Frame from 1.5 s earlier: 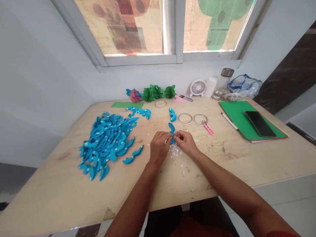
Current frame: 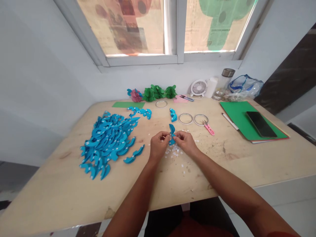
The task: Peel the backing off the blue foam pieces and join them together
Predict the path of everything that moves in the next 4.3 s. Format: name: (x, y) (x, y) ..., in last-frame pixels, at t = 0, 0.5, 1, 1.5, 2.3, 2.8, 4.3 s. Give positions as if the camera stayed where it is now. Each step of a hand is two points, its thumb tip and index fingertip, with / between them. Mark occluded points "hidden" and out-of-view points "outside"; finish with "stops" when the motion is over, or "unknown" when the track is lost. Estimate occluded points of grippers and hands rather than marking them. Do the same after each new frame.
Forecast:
curved blue foam piece: (172, 134) (172, 132) (171, 133) (172, 133) (170, 132) (175, 128) (174, 128)
left hand: (169, 137)/(171, 136) (166, 135)/(168, 138) (170, 136)/(168, 132) (172, 136)/(168, 132) (170, 135)/(166, 130) (176, 139)/(174, 134) (171, 138)/(173, 137)

